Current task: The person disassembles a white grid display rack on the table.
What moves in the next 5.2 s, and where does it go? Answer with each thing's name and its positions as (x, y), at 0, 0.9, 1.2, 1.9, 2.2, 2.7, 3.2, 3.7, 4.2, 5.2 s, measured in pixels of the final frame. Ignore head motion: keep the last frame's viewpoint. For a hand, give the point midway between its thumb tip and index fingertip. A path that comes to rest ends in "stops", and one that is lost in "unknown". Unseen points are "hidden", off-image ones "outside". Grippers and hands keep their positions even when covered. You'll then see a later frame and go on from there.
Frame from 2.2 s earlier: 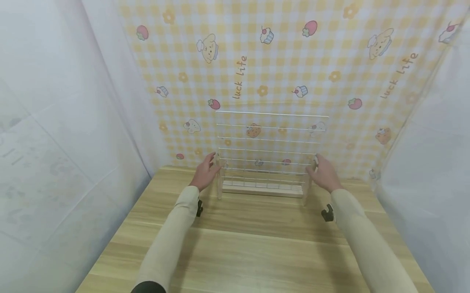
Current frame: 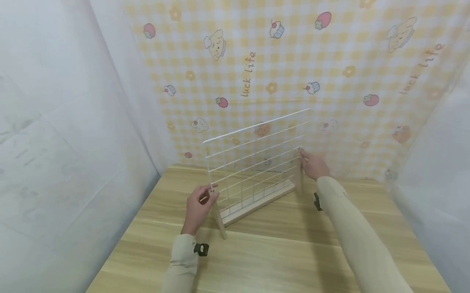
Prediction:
white wire grid panel: (258, 168) (256, 171) (257, 172) (257, 172) (257, 172) (256, 172) (256, 172) (256, 170) (258, 161) (256, 148)
left hand: (216, 190) (217, 204) stops
right hand: (298, 153) (289, 154) (289, 154) (278, 145) (267, 143) (257, 148) (258, 149) (258, 145) (260, 134) (259, 120)

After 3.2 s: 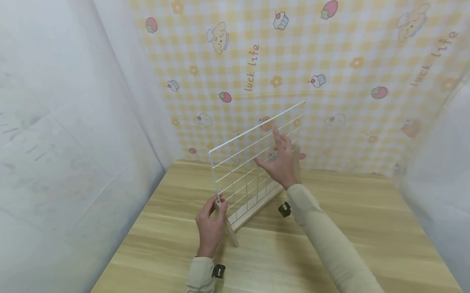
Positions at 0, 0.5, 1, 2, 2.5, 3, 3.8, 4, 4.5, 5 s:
white wire grid panel: (260, 168) (260, 166) (262, 156) (259, 143) (259, 134) (271, 121) (308, 132) (314, 140) (319, 166) (324, 183)
left hand: (221, 200) (221, 200) (221, 201) (221, 201) (221, 200) (221, 201) (221, 200) (221, 202) (223, 208) (222, 214)
right hand: (262, 144) (261, 140) (264, 130) (263, 115) (264, 104) (277, 89) (315, 100) (322, 109) (324, 133) (323, 148)

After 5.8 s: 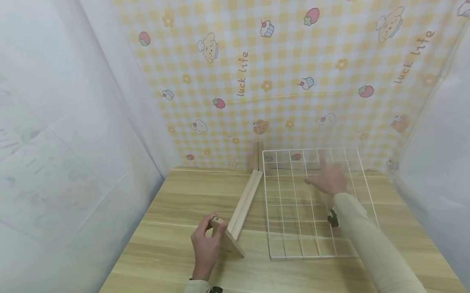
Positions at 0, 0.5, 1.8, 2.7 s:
white wire grid panel: (317, 199) (316, 208) (318, 217) (317, 218)
left hand: (220, 223) (226, 226) (234, 229) (238, 226)
right hand: (311, 168) (310, 180) (312, 196) (311, 199)

